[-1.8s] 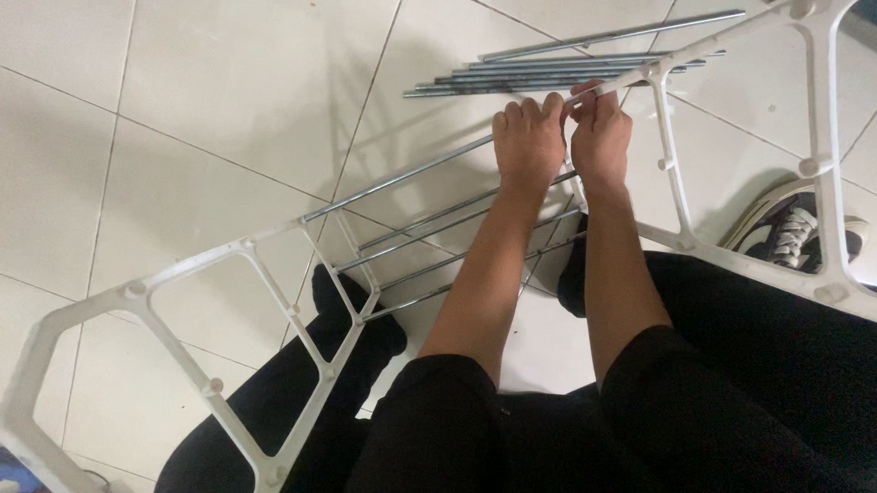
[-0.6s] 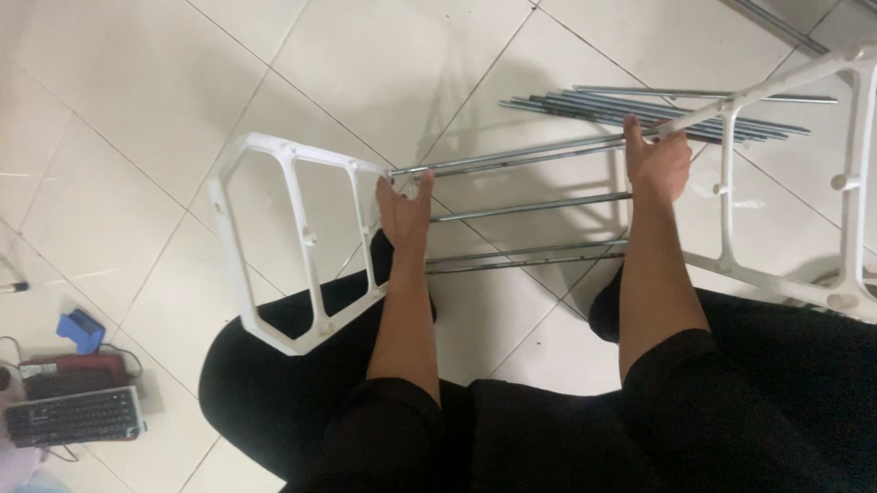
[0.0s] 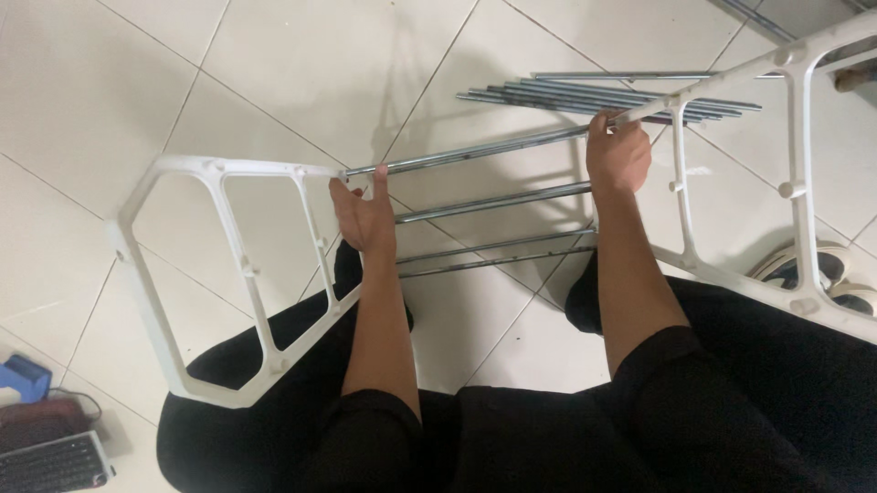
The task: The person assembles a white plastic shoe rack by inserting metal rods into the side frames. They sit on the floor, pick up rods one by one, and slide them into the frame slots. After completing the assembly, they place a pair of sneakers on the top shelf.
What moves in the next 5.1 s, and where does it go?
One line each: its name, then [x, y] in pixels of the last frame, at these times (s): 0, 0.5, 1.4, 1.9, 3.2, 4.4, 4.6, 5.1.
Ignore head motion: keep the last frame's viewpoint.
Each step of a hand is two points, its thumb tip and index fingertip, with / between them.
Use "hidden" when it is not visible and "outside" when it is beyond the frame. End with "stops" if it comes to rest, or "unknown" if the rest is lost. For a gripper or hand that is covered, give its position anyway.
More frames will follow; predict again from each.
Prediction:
white plastic shoe rack with metal rods: [493, 201] [494, 196] [473, 188] [456, 164] [450, 152] [402, 236] [402, 236] [405, 218]
metal rod with a rusty end: hidden hidden hidden hidden [616, 122] [719, 202] [654, 222] [580, 62]
left hand: [386, 166]/[334, 177] [389, 156]/[329, 165] [371, 151]/[304, 162] [518, 222]/[486, 159] [505, 204]/[510, 160] [452, 304]/[435, 277] [346, 292]/[314, 298] [275, 246]/[257, 233]
right hand: [602, 112]/[609, 126] [562, 121]/[619, 113] [548, 103]/[600, 105] [539, 91]/[574, 49] [614, 149]/[611, 121] [650, 227]/[673, 208] [621, 233]/[612, 189] [649, 153]/[651, 121]

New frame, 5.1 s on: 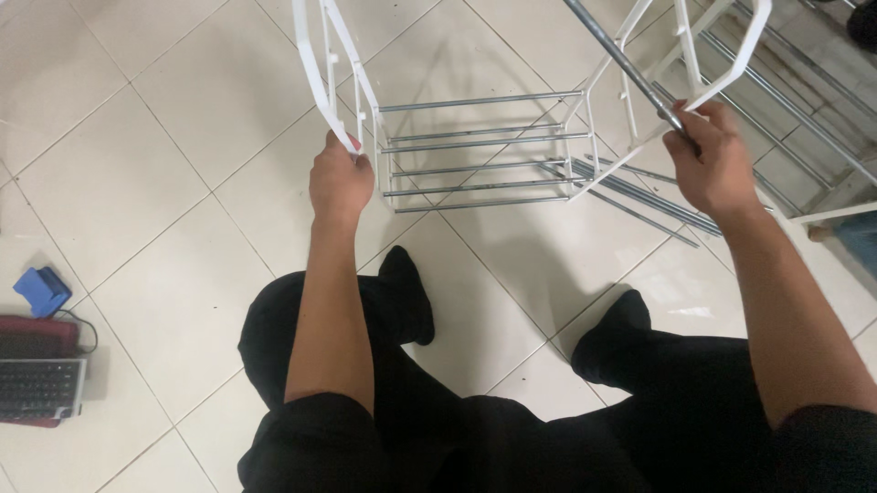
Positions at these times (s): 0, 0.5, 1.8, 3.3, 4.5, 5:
white plastic shoe rack with metal rods: [482, 144] [516, 149] [542, 126] [536, 117] [532, 120] [528, 117]
metal rod with a rusty end: [628, 68] [669, 164] [561, 162] stops
left hand: [363, 159]/[352, 147] [403, 174]/[388, 151] [424, 157]/[408, 133] [423, 150]/[412, 154] [425, 153]/[415, 153] [420, 147]/[412, 153]
right hand: [669, 137]/[672, 118] [726, 195]/[735, 185] [496, 158]/[496, 151] [477, 156]/[479, 145] [461, 147]/[470, 162] [443, 150]/[453, 144]

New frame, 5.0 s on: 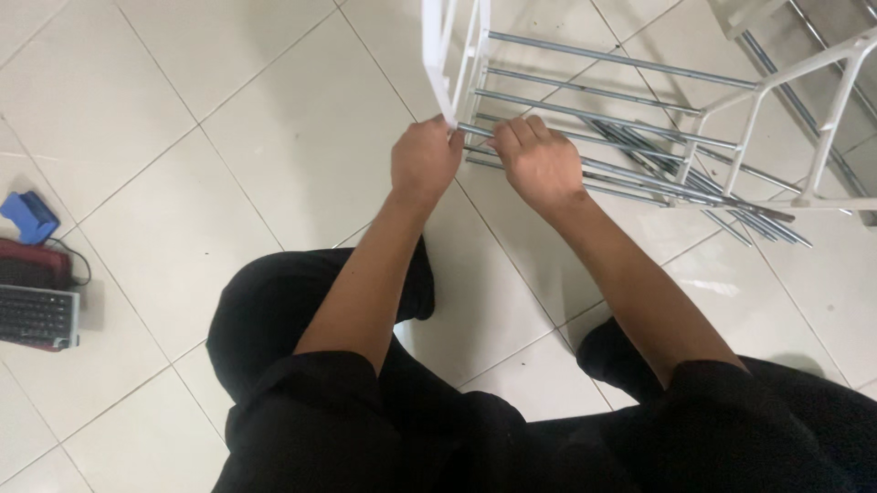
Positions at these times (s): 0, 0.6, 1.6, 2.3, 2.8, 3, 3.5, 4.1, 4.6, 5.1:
white plastic shoe rack with metal rods: [600, 118] [600, 117] [607, 99] [579, 99] [569, 104] [573, 103] [601, 101] [601, 97] [592, 110] [589, 109]
metal rod with a rusty end: [623, 173] [625, 172] [635, 166] [595, 142] [567, 155] [564, 154] [587, 144] [574, 149] stops
left hand: [460, 131]/[450, 135] [460, 134]/[449, 140] [465, 129]/[449, 138] [421, 108]/[407, 113] [426, 108]/[398, 109] [436, 115]/[407, 120] [614, 202]/[629, 147] [638, 187]/[602, 166] [632, 164]/[594, 149] [629, 171]/[629, 153]
right hand: [488, 142]/[500, 135] [479, 133]/[495, 145] [492, 127]/[511, 145] [539, 144]/[569, 139] [521, 139]/[534, 153] [522, 143]/[538, 152] [707, 224]/[732, 229] [762, 196]/[767, 188] [760, 205]/[764, 193] [724, 201]/[743, 182]

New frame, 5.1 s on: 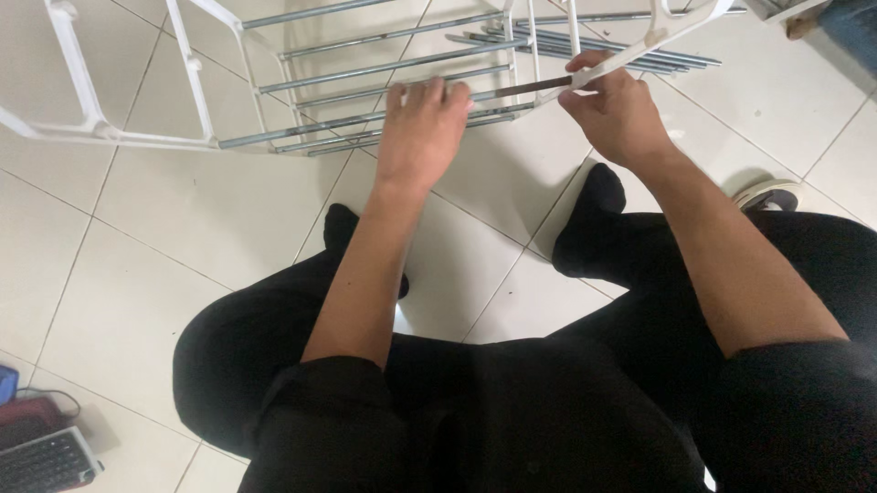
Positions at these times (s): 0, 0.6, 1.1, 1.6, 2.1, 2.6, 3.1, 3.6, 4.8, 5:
white plastic shoe rack with metal rods: [393, 66] [398, 69] [396, 73] [394, 78] [395, 82] [388, 93] [392, 86] [395, 77] [388, 73] [380, 67]
metal rod with a rusty end: [396, 112] [398, 120] [398, 124] [399, 126] [400, 130] [392, 133] [390, 122] [399, 116] [389, 111] [379, 102]
left hand: [466, 107]/[458, 89] [472, 116]/[489, 89] [493, 116]/[483, 98] [489, 113]/[487, 101] [496, 111]/[490, 101] [358, 164]/[311, 174] [309, 133]/[212, 151] [309, 130]/[223, 143] [296, 126]/[215, 144] [283, 127]/[205, 139]
right hand: [565, 94]/[574, 67] [568, 93]/[574, 82] [565, 95]/[571, 83] [569, 81]/[573, 76] [550, 70]/[566, 67] [540, 62]/[549, 70] [539, 62]/[546, 70] [547, 60]/[545, 70] [544, 47]/[540, 69] [507, 56]/[528, 46]

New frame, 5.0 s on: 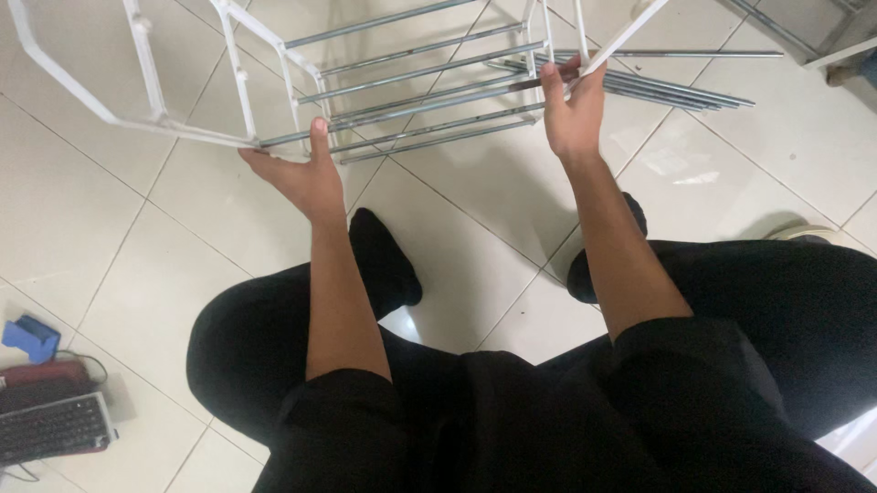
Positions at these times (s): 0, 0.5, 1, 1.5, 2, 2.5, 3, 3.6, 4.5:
white plastic shoe rack with metal rods: [421, 73] [365, 80] [361, 82] [370, 83] [370, 83] [370, 83] [360, 121] [403, 128] [432, 122]
metal rod with a rusty end: [418, 108] [343, 125] [347, 141] [357, 133] [357, 133] [357, 133] [343, 157] [400, 141] [425, 167]
plain metal rod: hidden [606, 80] [606, 80] [604, 99] [615, 118] [790, 45] [530, 174] [620, 68] [594, 176]
left hand: [320, 124]/[243, 129] [488, 170]/[465, 134] [544, 163]/[538, 121] [544, 153]/[542, 118] [540, 152]/[542, 126] [449, 207]/[444, 185] [330, 205]/[295, 181] [296, 183]/[259, 163] [312, 164]/[240, 136]
right hand: [547, 72]/[569, 63] [491, 129]/[496, 82] [592, 120]/[598, 94] [601, 123]/[607, 105] [607, 126]/[616, 113] [731, 18]/[758, 18] [546, 176]/[527, 144] [623, 97]/[618, 94] [575, 160]/[585, 158]

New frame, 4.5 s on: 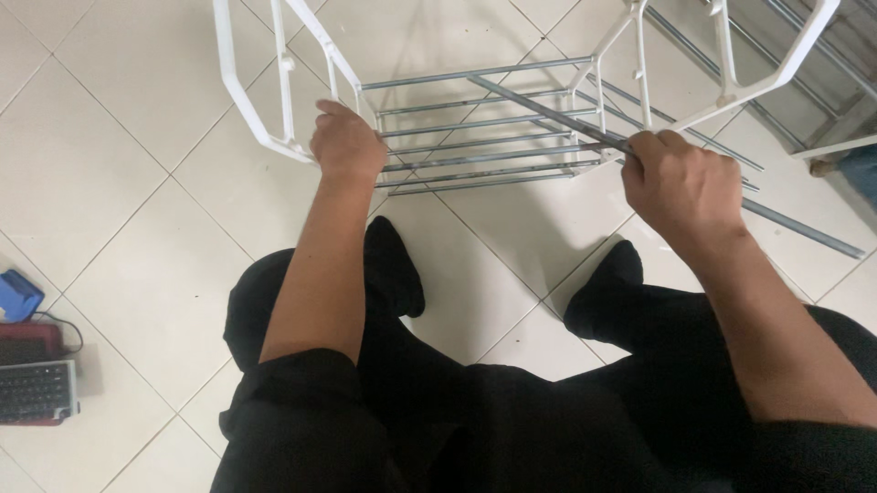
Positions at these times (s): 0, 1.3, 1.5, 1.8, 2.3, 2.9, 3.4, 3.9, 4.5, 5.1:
white plastic shoe rack with metal rods: [486, 123] [503, 158] [504, 165] [502, 161] [502, 165] [500, 167] [501, 164] [502, 164] [497, 165] [501, 157]
metal rod with a rusty end: [480, 157] [476, 205] [477, 209] [474, 204] stops
plain metal rod: [658, 163] [524, 134] [535, 125] [540, 130] [528, 131] [524, 138] [519, 151] [518, 132] [513, 131] [516, 123]
left hand: [376, 139]/[318, 101] [380, 124]/[379, 103] [375, 117]/[374, 99] [374, 123]/[372, 100] [373, 123]/[370, 98] [371, 130]/[358, 92] [371, 120]/[361, 92] [369, 110]/[362, 98] [367, 118]/[354, 93] [372, 124]/[361, 104]
right hand: [635, 155]/[642, 156] [475, 128]/[462, 99] [485, 130]/[487, 124] [483, 134]/[486, 128] [484, 138]/[482, 125] [476, 133]/[458, 112] [477, 148]/[456, 120] [458, 126]/[462, 122] [441, 126]/[455, 117] [438, 113]/[449, 117]

